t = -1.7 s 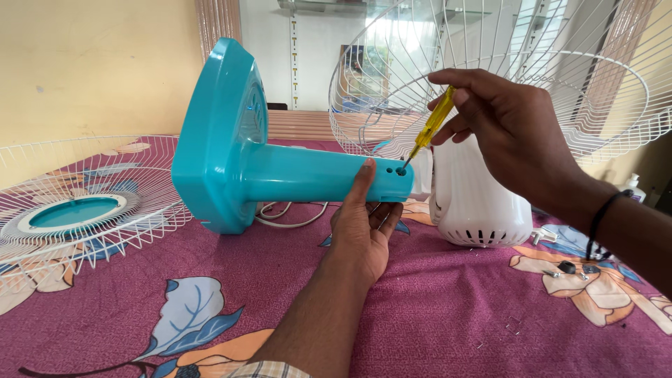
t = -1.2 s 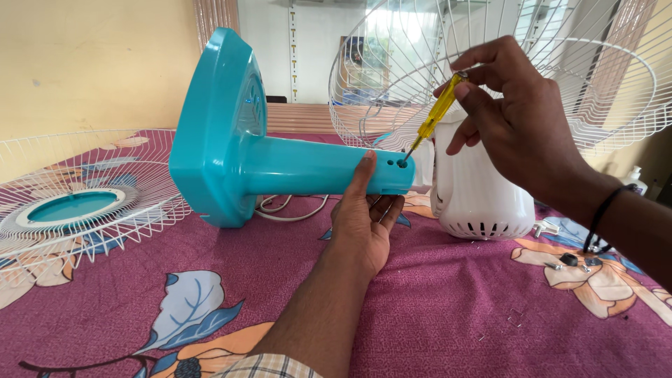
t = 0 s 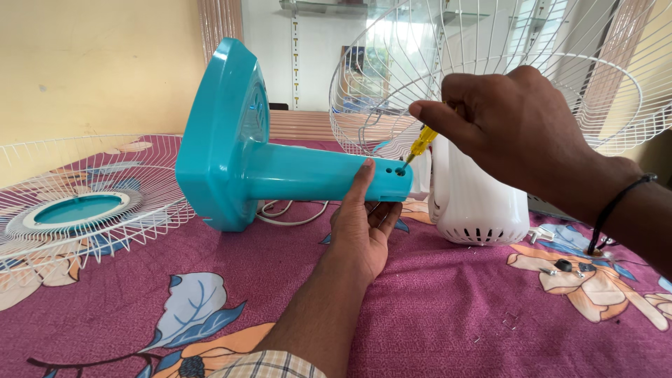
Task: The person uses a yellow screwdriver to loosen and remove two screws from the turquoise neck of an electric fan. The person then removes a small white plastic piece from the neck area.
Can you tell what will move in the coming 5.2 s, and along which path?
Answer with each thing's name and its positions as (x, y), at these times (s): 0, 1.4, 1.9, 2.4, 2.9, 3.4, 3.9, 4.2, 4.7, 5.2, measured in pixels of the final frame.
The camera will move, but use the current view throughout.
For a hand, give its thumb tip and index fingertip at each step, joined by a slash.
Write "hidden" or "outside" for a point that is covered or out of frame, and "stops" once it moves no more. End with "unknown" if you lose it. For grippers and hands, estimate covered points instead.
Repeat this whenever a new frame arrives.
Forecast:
yellow screwdriver: (429, 133) (430, 138) (437, 136) (431, 126) (420, 130) (435, 130) (454, 133) (453, 148) (452, 144) (436, 136)
right hand: (419, 110)/(460, 129) (420, 137)/(443, 138) (433, 121)/(475, 146) (442, 121)/(418, 95) (411, 127)/(425, 127) (427, 113)/(444, 125) (469, 130)/(455, 123) (462, 143)/(455, 138) (464, 143)/(454, 139) (441, 129)/(436, 123)

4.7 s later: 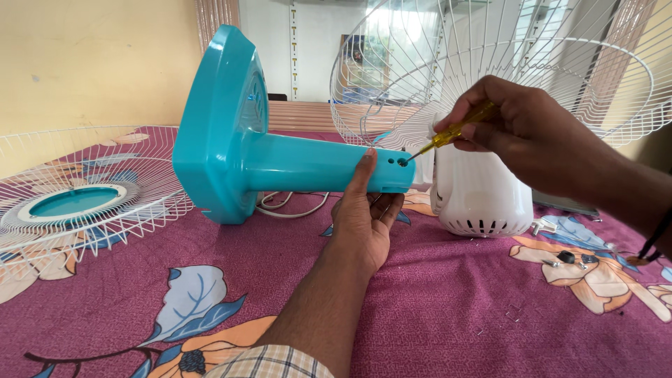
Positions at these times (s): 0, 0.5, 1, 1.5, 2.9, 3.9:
yellow screwdriver: (453, 131) (437, 124) (431, 123) (426, 121) (457, 121) (448, 125)
right hand: (465, 130)/(455, 126) (442, 116)/(437, 110) (426, 116)/(438, 109) (407, 111)/(437, 115) (466, 122)/(462, 110) (461, 126)/(452, 115)

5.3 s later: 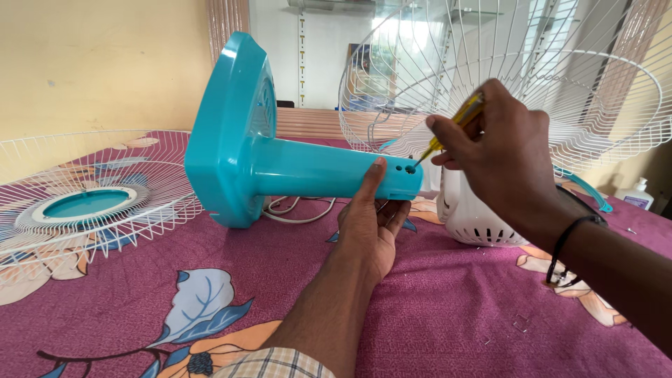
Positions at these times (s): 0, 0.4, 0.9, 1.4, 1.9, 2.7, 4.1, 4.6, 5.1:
yellow screwdriver: (449, 129) (479, 139) (461, 143) (465, 145) (445, 132) (447, 134) (462, 138) (454, 132) (447, 136)
right hand: (433, 121)/(464, 121) (487, 134)/(486, 133) (467, 143)/(464, 139) (470, 147)/(469, 141) (445, 130)/(444, 125) (429, 135)/(455, 126) (460, 146)/(462, 135) (447, 136)/(456, 131) (442, 138)/(451, 125)

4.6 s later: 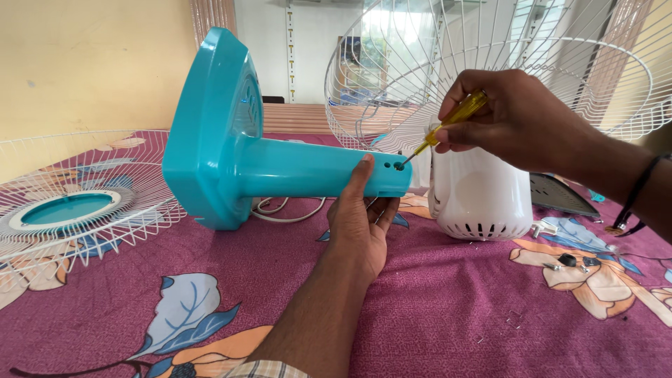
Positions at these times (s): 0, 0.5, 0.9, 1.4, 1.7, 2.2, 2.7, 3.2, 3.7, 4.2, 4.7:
yellow screwdriver: (445, 127) (437, 132) (429, 127) (429, 128) (432, 131) (458, 137) (458, 135) (452, 139) (437, 131) (428, 128) (442, 134)
right hand: (438, 131)/(447, 126) (432, 134)/(441, 120) (420, 132)/(435, 116) (402, 132)/(442, 114) (403, 130)/(453, 117) (444, 132)/(458, 136) (467, 143)/(469, 128) (453, 145)/(451, 136) (435, 136)/(438, 126) (416, 131)/(434, 112) (422, 134)/(454, 124)

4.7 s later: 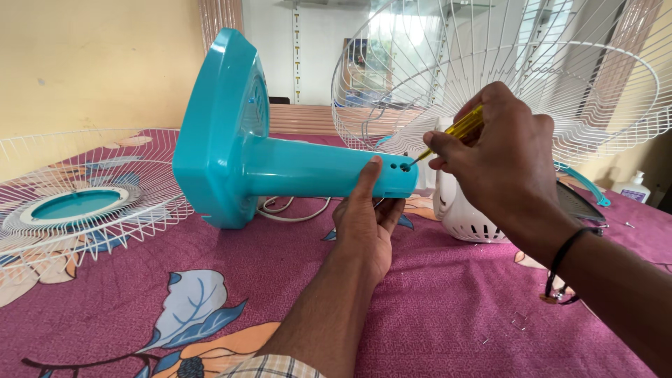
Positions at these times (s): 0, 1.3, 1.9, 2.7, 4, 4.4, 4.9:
yellow screwdriver: (448, 134) (468, 135) (454, 137) (435, 127) (453, 134) (441, 127) (435, 126)
left hand: (376, 162)/(375, 173) (358, 154)/(361, 169) (374, 159)/(365, 172) (374, 162)/(364, 171) (381, 159)/(382, 173) (380, 161)/(380, 173) (382, 165)/(382, 173)
right hand: (429, 134)/(461, 125) (468, 139)/(467, 131) (451, 144)/(456, 131) (420, 126)/(446, 112) (450, 133)/(455, 127) (439, 129)/(447, 123) (427, 132)/(439, 116)

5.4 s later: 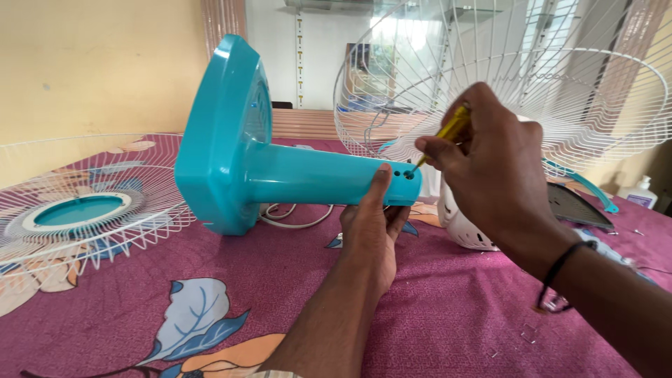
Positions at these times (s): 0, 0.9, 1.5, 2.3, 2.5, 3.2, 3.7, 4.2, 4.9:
yellow screwdriver: (441, 139) (470, 149) (470, 145) (468, 144) (464, 145) (446, 134) (441, 136) (441, 139) (495, 134)
left hand: (384, 169)/(388, 177) (387, 167)/(391, 176) (372, 162)/(369, 179) (378, 166)/(374, 179) stops
right hand: (416, 137)/(451, 127) (467, 143)/(475, 141) (472, 151)/(473, 143) (467, 152)/(469, 143) (458, 150)/(465, 141) (444, 136)/(450, 121) (433, 140)/(448, 117) (422, 139)/(455, 124) (485, 128)/(512, 113)

